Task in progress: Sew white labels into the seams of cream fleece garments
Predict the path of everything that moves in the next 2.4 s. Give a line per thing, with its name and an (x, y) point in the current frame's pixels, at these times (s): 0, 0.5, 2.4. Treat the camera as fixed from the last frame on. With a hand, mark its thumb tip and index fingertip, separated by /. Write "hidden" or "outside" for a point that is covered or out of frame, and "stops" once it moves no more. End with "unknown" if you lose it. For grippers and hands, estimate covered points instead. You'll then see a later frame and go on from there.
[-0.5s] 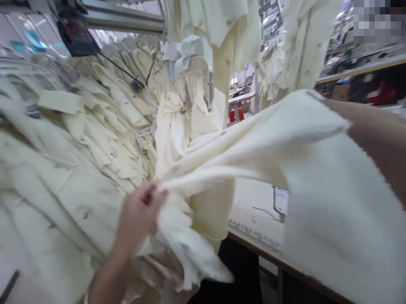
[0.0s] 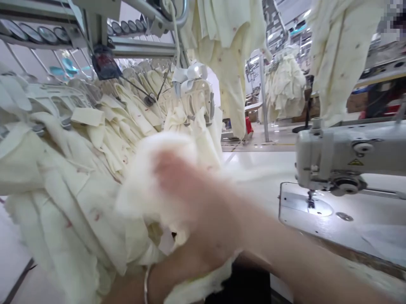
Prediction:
cream fleece garment: (215, 187) (193, 195) hidden

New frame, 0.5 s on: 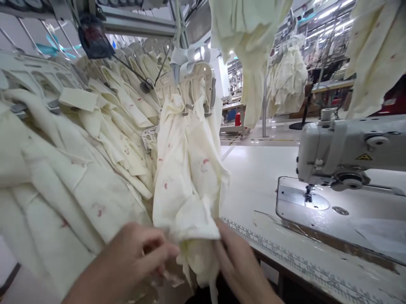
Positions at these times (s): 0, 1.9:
left hand: (187, 249)/(174, 266) (293, 204)/(294, 207)
right hand: (209, 234)/(202, 238) (358, 242)/(343, 231)

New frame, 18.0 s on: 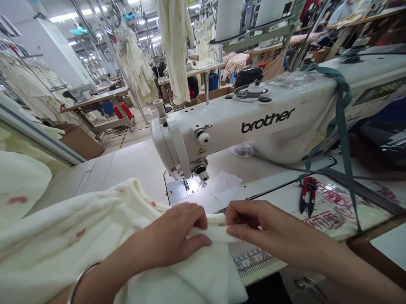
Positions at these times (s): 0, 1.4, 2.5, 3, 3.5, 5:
cream fleece garment: (108, 232) (112, 232) (105, 223) (105, 223) (106, 227) (107, 213)
left hand: (208, 237)/(202, 230) (205, 220)/(201, 226) (181, 189)/(180, 193) (181, 186)/(181, 188) (180, 183)/(181, 182) (171, 180)/(176, 178)
right hand: (224, 222)/(231, 229) (217, 223)/(210, 208) unknown

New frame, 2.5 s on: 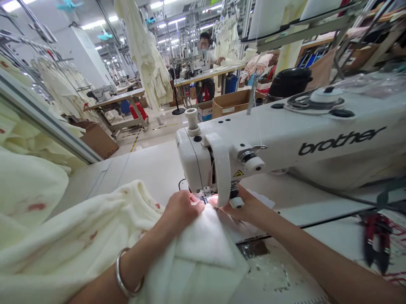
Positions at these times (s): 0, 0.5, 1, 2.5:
cream fleece garment: (117, 236) (117, 235) (118, 241) (120, 225)
left hand: (199, 204)/(198, 209) (199, 201)/(199, 202) (198, 197)/(198, 195) (188, 192)/(193, 190)

